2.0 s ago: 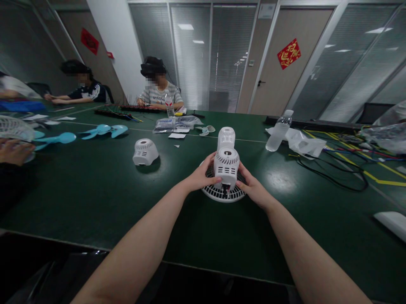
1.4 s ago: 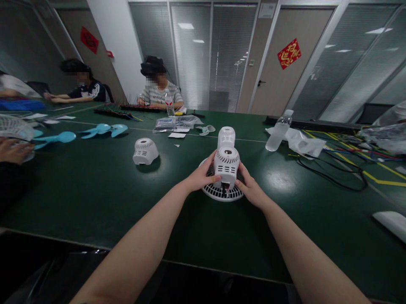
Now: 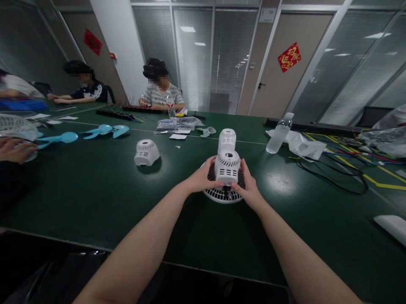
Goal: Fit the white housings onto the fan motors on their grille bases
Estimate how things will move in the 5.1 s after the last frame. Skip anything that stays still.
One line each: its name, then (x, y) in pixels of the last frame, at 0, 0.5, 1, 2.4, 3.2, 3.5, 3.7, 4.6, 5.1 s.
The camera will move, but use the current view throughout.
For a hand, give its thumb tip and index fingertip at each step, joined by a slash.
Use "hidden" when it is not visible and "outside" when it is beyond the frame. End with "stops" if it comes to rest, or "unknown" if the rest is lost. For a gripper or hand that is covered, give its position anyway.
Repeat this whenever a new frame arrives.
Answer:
white vented motor housing: (227, 167) (228, 167) (227, 169) (228, 168) (224, 167) (221, 164) (219, 162) (85, 178) (88, 180)
round fan grille base with motor: (225, 187) (225, 187) (225, 187) (224, 183) (226, 184) (227, 182) (225, 181) (112, 188) (111, 191)
left hand: (223, 185)/(219, 155) (224, 187)/(221, 157) (202, 154)/(203, 152) (233, 189)/(215, 163) (227, 186)/(210, 163) (226, 182)/(210, 160) (222, 180)/(206, 157) (106, 190)/(55, 187) (108, 190)/(57, 182)
right hand: (230, 182)/(240, 159) (231, 182)/(237, 160) (258, 169)/(252, 169) (247, 174)/(246, 171) (248, 175)/(248, 176) (251, 173)/(251, 175) (255, 172)/(253, 174) stops

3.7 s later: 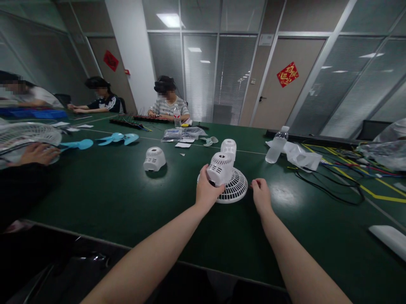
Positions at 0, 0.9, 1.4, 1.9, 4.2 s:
white vented motor housing: (220, 169) (103, 179) (106, 181) (102, 178) (154, 156)
round fan grille base with motor: (225, 185) (125, 190) (124, 192) (123, 193) hidden
left hand: (223, 185)/(208, 164) (120, 191)/(80, 186) (121, 191)/(82, 182) (112, 187)/(82, 181) unknown

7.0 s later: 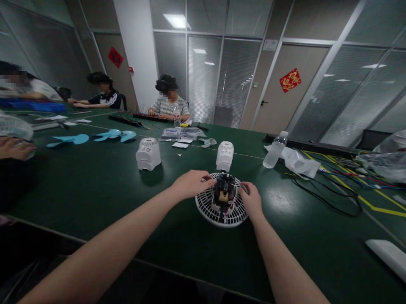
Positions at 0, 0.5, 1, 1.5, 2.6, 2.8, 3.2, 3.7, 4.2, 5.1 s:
white vented motor housing: (224, 158) (226, 155) (221, 149) (216, 159) (223, 177) (220, 178) stops
left hand: (216, 181)/(212, 180) (234, 161)/(218, 148) (225, 154)/(215, 147) (217, 174)/(206, 162) (220, 188)/(211, 178) (217, 190)/(210, 170) (216, 198)/(214, 165) (216, 203)/(215, 164) (217, 204)/(214, 164) (215, 206)/(213, 164)
right hand: (240, 187)/(240, 184) (240, 187)/(239, 184) (238, 189)/(238, 181) (235, 187)/(231, 181) (224, 194)/(234, 171) (221, 196)/(233, 171) stops

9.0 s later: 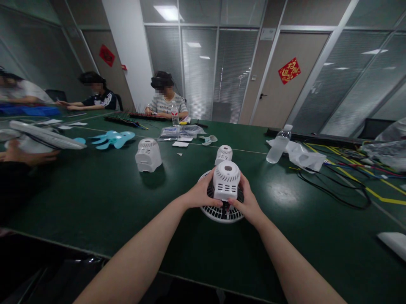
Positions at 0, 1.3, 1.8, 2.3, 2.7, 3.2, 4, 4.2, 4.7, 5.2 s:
right hand: (228, 198)/(238, 171) (225, 199)/(237, 169) (226, 200)/(237, 171) (226, 193)/(239, 167) (230, 189)/(242, 166) stops

